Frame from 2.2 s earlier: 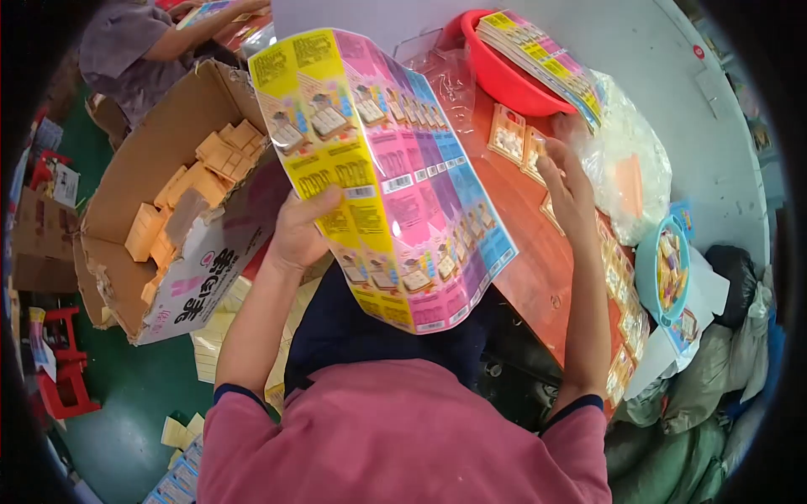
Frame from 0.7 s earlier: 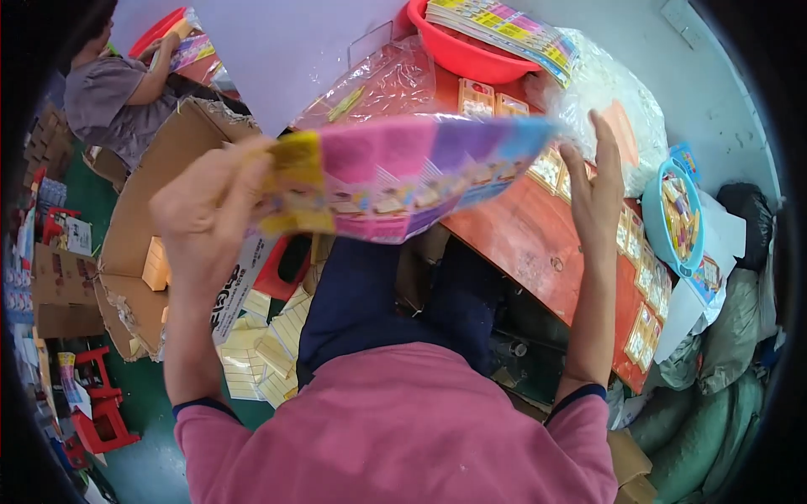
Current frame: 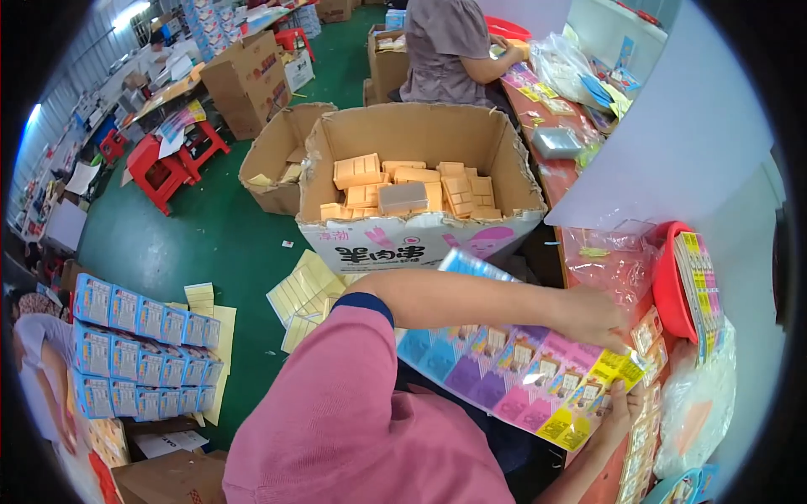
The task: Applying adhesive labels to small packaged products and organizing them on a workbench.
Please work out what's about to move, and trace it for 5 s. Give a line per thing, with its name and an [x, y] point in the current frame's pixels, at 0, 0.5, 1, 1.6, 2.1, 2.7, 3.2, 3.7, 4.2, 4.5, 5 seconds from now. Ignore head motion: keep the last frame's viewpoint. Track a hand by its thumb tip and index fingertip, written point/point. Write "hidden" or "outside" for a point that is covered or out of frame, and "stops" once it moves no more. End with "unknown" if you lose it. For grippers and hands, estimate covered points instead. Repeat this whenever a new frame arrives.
multicolored label sheet: [520, 372] [554, 407] [557, 405] [575, 421] [574, 431] [599, 449] stops
blue adhesive label: [422, 330] [514, 357] [520, 355] [543, 388] [547, 390] [590, 461] [593, 436] [590, 393] [593, 355] stops
blue adhesive label: [450, 340] [536, 374] [540, 373] [551, 411] [549, 413] [601, 429] [575, 438] stops
orange box of white candies: [647, 331] [647, 331] [647, 331] [647, 331] [647, 331] [647, 331] [635, 330] [588, 347] [579, 358] stops
left hand: [615, 353]/[616, 334] [562, 356]/[559, 349] [554, 320]/[553, 320] [574, 344]/[565, 354] [585, 354]/[567, 363] [619, 381]/[621, 374] [621, 355]/[638, 332] [566, 381]/[589, 356] [580, 335]/[578, 331] [577, 332]/[575, 323] [578, 333]/[575, 322]
right hand: [620, 380]/[623, 364] [612, 442]/[607, 443] [605, 446]/[601, 445] [574, 366]/[583, 353] [581, 374]/[589, 367] [635, 490]/[634, 491] [625, 455]/[625, 456] [632, 405]/[635, 403] [615, 376]/[622, 379] [609, 371]/[618, 375] [611, 370]/[618, 374]

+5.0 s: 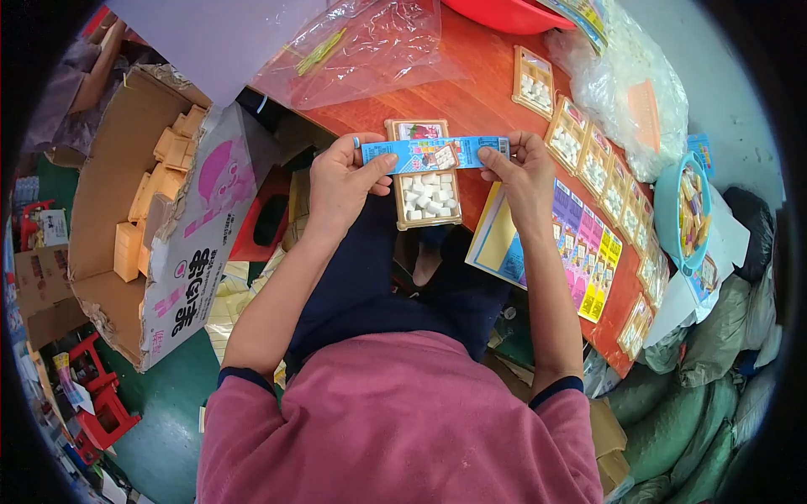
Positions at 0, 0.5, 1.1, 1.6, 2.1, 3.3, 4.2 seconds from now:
blue adhesive label: [434, 155] [437, 157] [417, 170] [419, 164] [419, 173] [392, 201] [486, 203]
orange box of white candies: [425, 174] [425, 174] [410, 179] [414, 174] [415, 187] [390, 217] [503, 203]
left hand: [392, 154]/[381, 141] [394, 155]/[386, 145] [377, 170]/[369, 171] [396, 174]/[371, 165] [398, 188]/[381, 184] [364, 205]/[397, 204] [456, 195]/[464, 176]
right hand: [484, 146]/[500, 139] [484, 151]/[501, 145] [455, 163]/[474, 152] [456, 163]/[472, 150] [457, 169]/[466, 158] [397, 199]/[410, 194] [495, 234]/[499, 202]

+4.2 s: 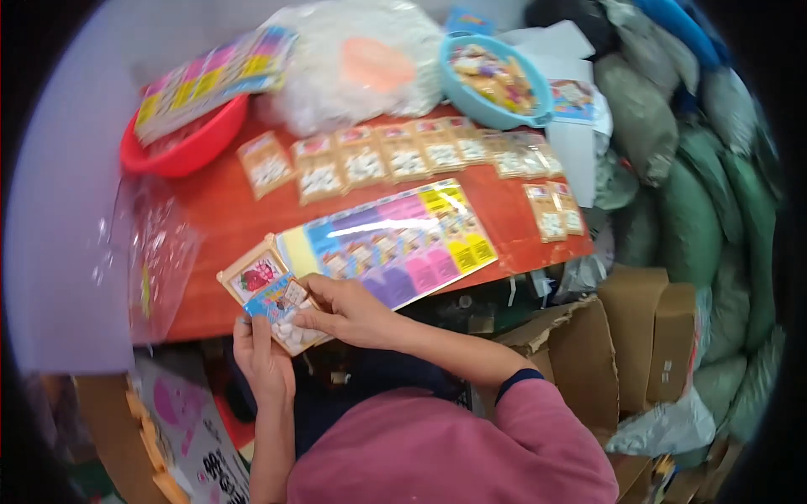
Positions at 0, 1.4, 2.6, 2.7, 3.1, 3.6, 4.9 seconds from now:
blue adhesive label: [330, 256] [330, 256] [334, 313] [420, 308] [415, 277] [354, 288] [222, 301]
orange box of white candies: [266, 165] [266, 165] [266, 165] [266, 165] [259, 164] [233, 278] [241, 307]
left hand: [254, 319]/[255, 297] [323, 309]/[303, 275] [268, 271]/[264, 272] [270, 267]/[264, 268] [280, 177]/[258, 154] [271, 292]/[239, 273] [221, 326]/[212, 328]
right hand: [296, 317]/[289, 288] [445, 102]/[439, 99] [376, 295]/[372, 281] [487, 262]/[496, 253] [464, 224]/[473, 217] [381, 214]/[384, 200] [246, 260]/[247, 235]

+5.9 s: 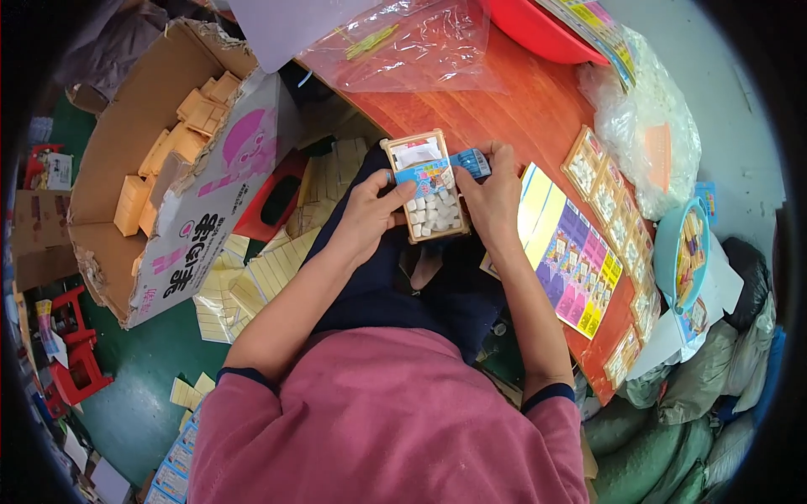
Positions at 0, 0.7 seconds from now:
blue adhesive label: [429, 178] [394, 195]
orange box of white candies: [426, 186] [398, 210]
left hand: [408, 181]/[412, 177] [389, 177]/[425, 180]
right hand: [457, 167]/[481, 152] [413, 187]/[438, 173]

